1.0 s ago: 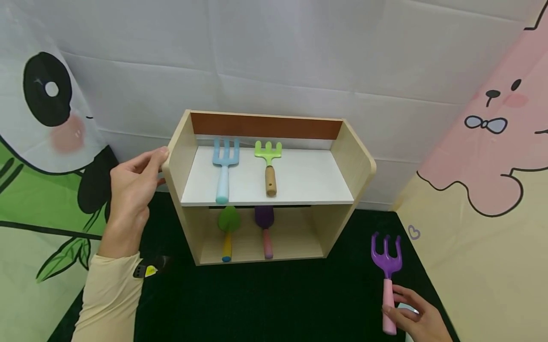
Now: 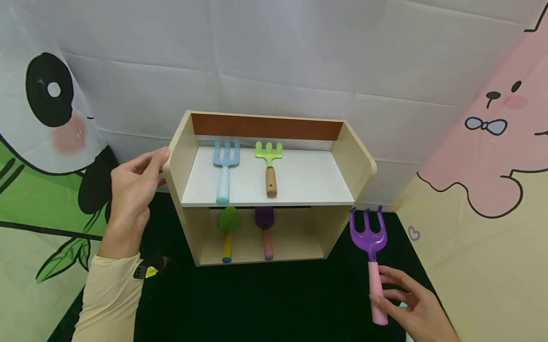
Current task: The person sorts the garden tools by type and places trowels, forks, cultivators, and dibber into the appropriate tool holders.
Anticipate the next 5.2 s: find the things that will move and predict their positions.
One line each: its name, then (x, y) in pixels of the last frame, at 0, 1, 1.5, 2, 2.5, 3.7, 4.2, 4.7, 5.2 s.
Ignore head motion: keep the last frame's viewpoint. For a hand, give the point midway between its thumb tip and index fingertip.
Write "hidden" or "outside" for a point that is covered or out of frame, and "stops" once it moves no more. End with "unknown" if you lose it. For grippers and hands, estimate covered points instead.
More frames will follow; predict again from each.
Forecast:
purple cultivator with pink handle: (372, 263) (353, 231) (346, 216) (336, 200) (329, 189) (317, 177) (315, 174) stops
right hand: (364, 281) (350, 249) (343, 232) (335, 215) (326, 200) (313, 185) stops

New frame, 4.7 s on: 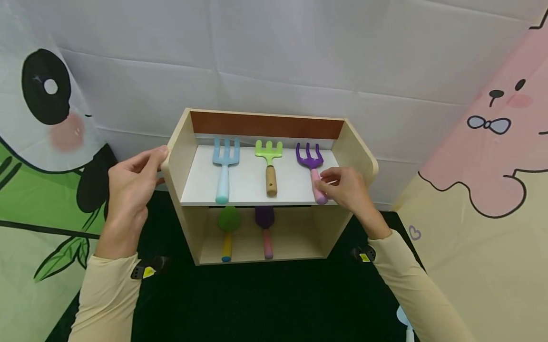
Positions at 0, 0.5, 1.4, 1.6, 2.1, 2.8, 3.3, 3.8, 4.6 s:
right hand: (309, 180) (313, 181) (327, 195) (329, 198) (335, 211) (343, 231) (349, 246) (360, 261) (380, 290)

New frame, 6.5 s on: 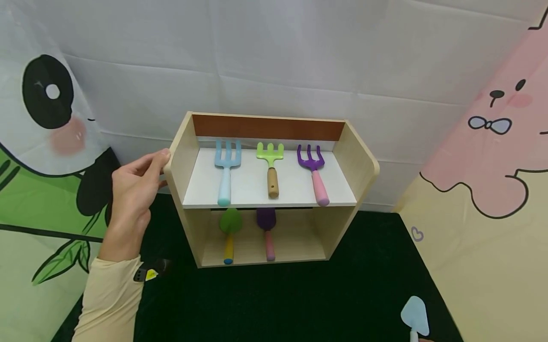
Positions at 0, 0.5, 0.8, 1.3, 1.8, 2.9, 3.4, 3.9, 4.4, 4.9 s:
light blue trowel: hidden hidden hidden (396, 303) (378, 295) (344, 286) (332, 276) (325, 265) (320, 254) (314, 246)

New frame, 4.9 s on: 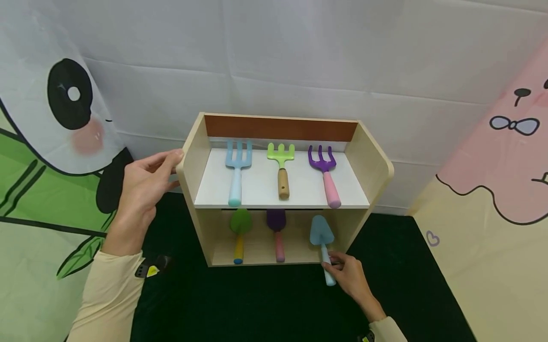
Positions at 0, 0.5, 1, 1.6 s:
light blue trowel: (325, 248) (318, 242) (313, 237) hidden
right hand: (316, 258) (310, 250) (305, 244) unknown

